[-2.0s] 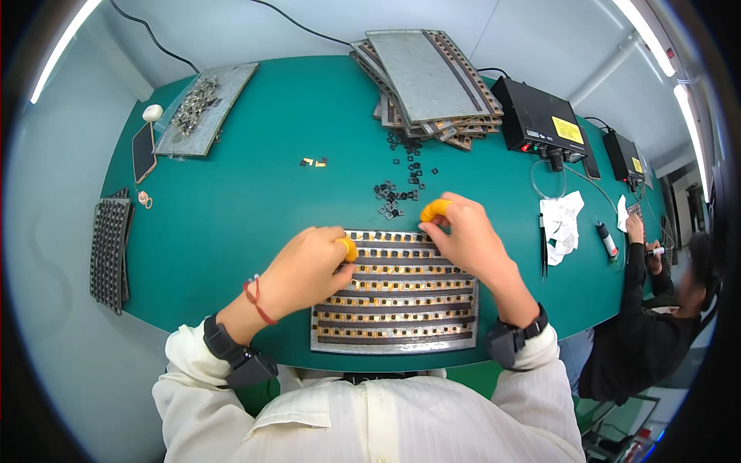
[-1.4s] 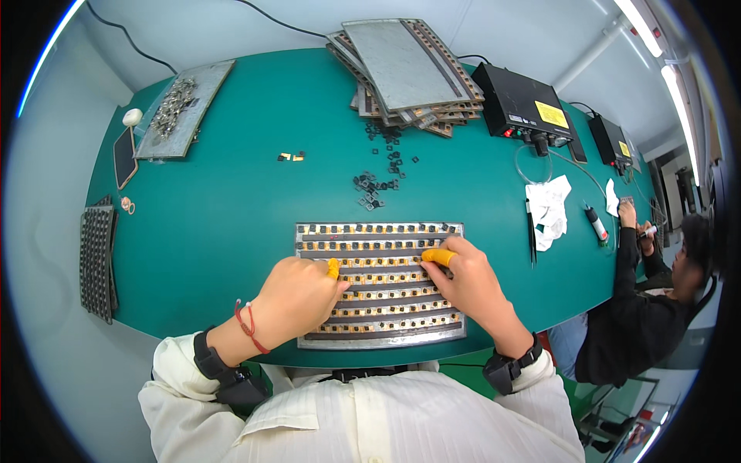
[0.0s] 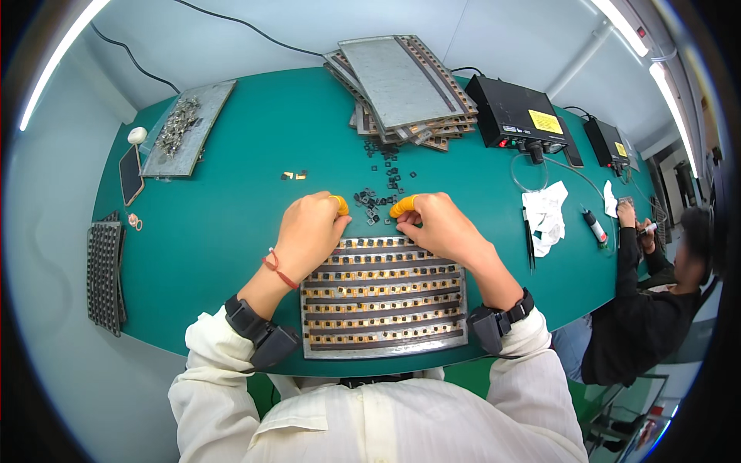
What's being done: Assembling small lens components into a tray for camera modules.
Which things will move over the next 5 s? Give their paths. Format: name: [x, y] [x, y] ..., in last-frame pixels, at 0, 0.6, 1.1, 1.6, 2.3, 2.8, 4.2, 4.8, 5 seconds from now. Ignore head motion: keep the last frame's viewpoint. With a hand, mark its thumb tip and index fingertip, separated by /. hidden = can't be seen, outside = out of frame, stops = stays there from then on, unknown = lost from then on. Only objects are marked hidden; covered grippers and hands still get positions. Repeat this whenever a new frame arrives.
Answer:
small black square lens holder: [394, 220] [393, 223] [418, 272] hidden hidden hidden hidden hidden hidden
left hand: [344, 219]/[337, 213] [349, 277]/[344, 271] [361, 299]/[340, 299] [361, 297]/[338, 298] [365, 223]/[351, 217] [358, 218]/[350, 210] [367, 284]/[347, 276] [358, 222]/[352, 216] [343, 217]/[340, 211]
right hand: [400, 223]/[401, 215] [398, 227]/[400, 219] [424, 277]/[429, 272] [405, 284]/[426, 295] [389, 226]/[396, 220] [400, 224]/[406, 220] [403, 287]/[417, 288] [387, 227]/[398, 220] [372, 220]/[387, 215]

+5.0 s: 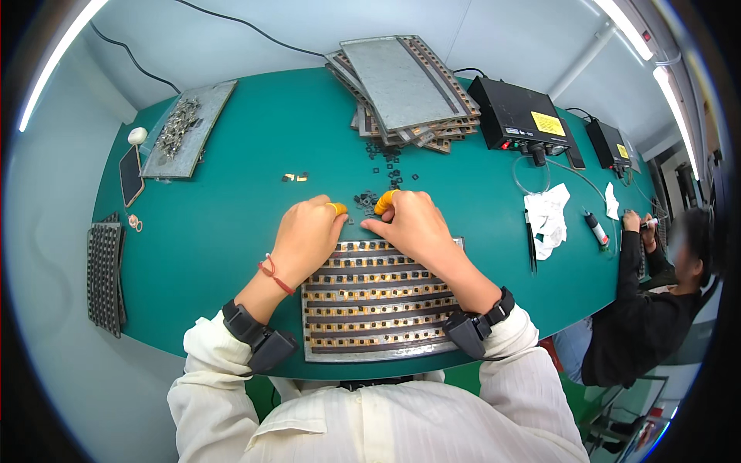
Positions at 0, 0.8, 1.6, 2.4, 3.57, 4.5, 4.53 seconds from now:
small black square lens holder: hidden [391, 221] [394, 220] [393, 277] hidden hidden hidden
small black square lens holder: hidden hidden hidden hidden [392, 222] [416, 248] [421, 251]
left hand: [343, 219]/[340, 213] [352, 220]/[344, 215] [374, 287]/[366, 284] [375, 309]/[355, 306] [343, 224]/[336, 218] [387, 280]/[381, 275] [386, 281]/[381, 275]
right hand: [372, 222]/[388, 217] [397, 219]/[401, 212] [399, 223]/[401, 213] [399, 284]/[406, 277] [398, 221]/[402, 210] [418, 247]/[421, 237] [427, 255]/[430, 245]

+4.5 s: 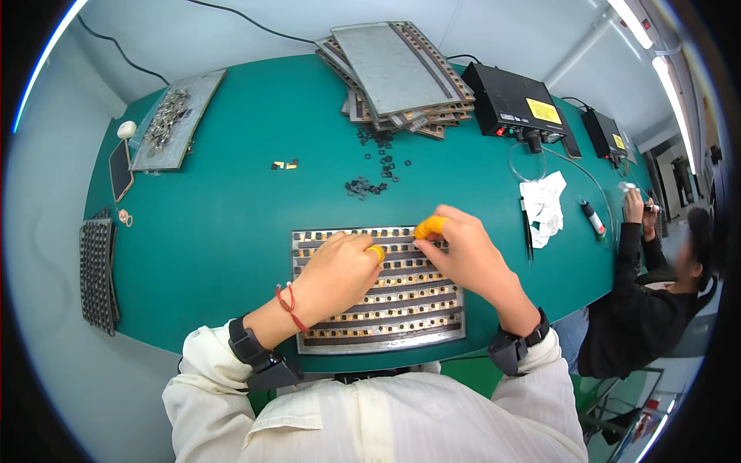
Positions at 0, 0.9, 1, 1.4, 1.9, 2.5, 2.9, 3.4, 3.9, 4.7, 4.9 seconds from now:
small black square lens holder: hidden hidden hidden hidden [390, 207] [381, 203] [386, 206] [441, 268] [439, 277] hidden hidden
small black square lens holder: hidden hidden hidden hidden hidden hidden [308, 271] [301, 298] [301, 293] [301, 285] [301, 285]
left hand: [379, 270]/[374, 264] [344, 210]/[334, 194] [350, 199]/[337, 183] [341, 204]/[330, 202] [343, 207]/[338, 198] [335, 209]/[326, 204] [303, 274]/[299, 265] [302, 307]/[285, 307] [306, 315]/[284, 318] [289, 305]/[284, 301] [290, 312]/[284, 310]
right hand: [421, 243]/[424, 233] [445, 285]/[465, 296] [447, 278]/[468, 286] [389, 191]/[389, 182] [403, 212]/[399, 202] [386, 208]/[392, 198] [389, 210]/[395, 205] [444, 275]/[447, 265] [443, 284]/[448, 275] [450, 262]/[454, 252] [454, 236]/[457, 229]

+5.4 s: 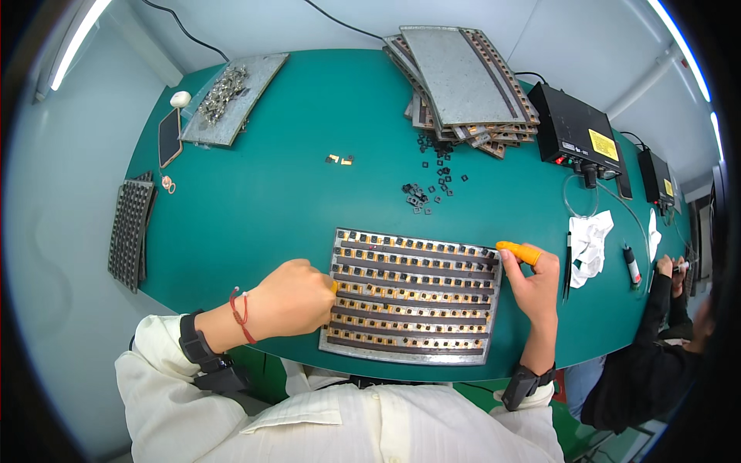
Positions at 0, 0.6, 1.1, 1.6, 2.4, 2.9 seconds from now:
left hand: [321, 309]/[307, 309] [316, 296]/[309, 292] [318, 300]/[313, 296] [319, 303]/[312, 302] [404, 206]/[404, 190] [392, 214]/[393, 204]
right hand: [504, 252]/[504, 246] [513, 239]/[511, 233] [512, 240]/[512, 236] [514, 246]/[514, 241] [514, 235]/[514, 231] [445, 215]/[450, 204]

